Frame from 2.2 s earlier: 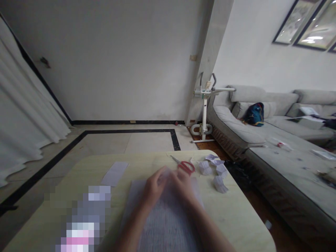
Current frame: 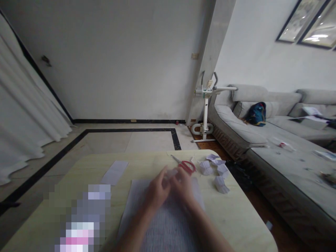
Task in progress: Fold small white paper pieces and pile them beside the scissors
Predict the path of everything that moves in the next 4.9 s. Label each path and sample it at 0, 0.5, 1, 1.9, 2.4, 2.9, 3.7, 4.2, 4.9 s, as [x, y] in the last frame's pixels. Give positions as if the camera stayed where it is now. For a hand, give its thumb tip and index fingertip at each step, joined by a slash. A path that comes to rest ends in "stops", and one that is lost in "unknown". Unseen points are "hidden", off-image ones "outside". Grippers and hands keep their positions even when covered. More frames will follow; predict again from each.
left hand: [169, 181]/[167, 167] [166, 177]/[169, 171] [163, 174]/[165, 172] [167, 174]/[166, 171] [167, 175]/[167, 171] [168, 177]/[168, 170] [166, 176]/[166, 170] [167, 176]/[165, 171] [165, 172]/[164, 171]
right hand: [173, 177]/[172, 175] [172, 176]/[171, 172] [170, 176]/[168, 173] [172, 175]/[172, 167] [171, 178]/[170, 172] [174, 178]/[172, 172] [174, 179]/[172, 178] [173, 179]/[171, 178] [176, 181]/[169, 175]

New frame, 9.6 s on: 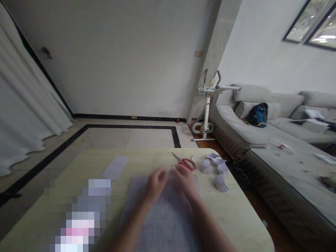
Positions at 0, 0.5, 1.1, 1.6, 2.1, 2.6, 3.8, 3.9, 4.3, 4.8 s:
small white paper piece: [170, 170] [169, 171] [171, 174] [170, 172] [168, 172] [168, 171] [170, 177] [171, 177] [166, 170] [166, 170]
left hand: [168, 173]/[169, 175] [167, 171]/[168, 170] [170, 174]/[171, 177] [171, 175]/[170, 168] [167, 171]/[170, 174] [171, 174]/[171, 173] [171, 176]/[167, 183] [170, 175]/[168, 181] [165, 169]/[166, 170] [164, 169]/[166, 167]
right hand: [173, 169]/[172, 170] [170, 171]/[171, 175] [174, 170]/[176, 175] [177, 167]/[178, 175] [173, 169]/[171, 170] [174, 169]/[173, 173] [173, 170]/[176, 179] [173, 170]/[175, 178] [169, 176]/[168, 169] [169, 174]/[169, 171]

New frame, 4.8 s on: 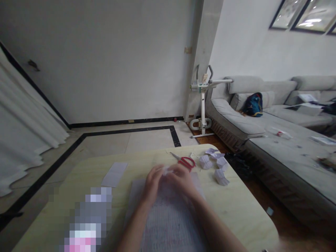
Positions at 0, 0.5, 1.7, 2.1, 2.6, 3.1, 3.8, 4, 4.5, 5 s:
left hand: [164, 170]/[165, 167] [165, 171]/[166, 172] [165, 170]/[164, 171] [164, 170]/[164, 172] [165, 171]/[165, 170] [166, 170]/[165, 168] [168, 173]/[168, 173] [167, 172]/[168, 174] [166, 172]/[168, 175] [168, 174]/[170, 179]
right hand: [169, 174]/[168, 171] [171, 170]/[171, 172] [172, 168]/[174, 170] [172, 168]/[173, 171] [171, 170]/[171, 166] [172, 169]/[169, 168] [174, 166]/[172, 167] stops

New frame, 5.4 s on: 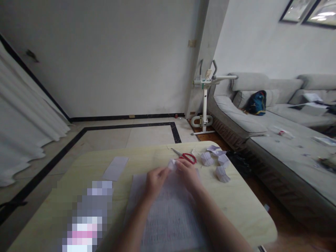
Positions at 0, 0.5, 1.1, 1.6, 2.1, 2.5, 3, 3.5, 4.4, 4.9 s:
right hand: [177, 162]/[175, 163] [175, 163]/[173, 164] [172, 166]/[170, 163] [173, 165]/[172, 165] [176, 167]/[176, 169] [176, 168]/[176, 169] [176, 168]/[176, 170] [174, 166]/[172, 164] [172, 166]/[172, 169] [172, 166]/[173, 170]

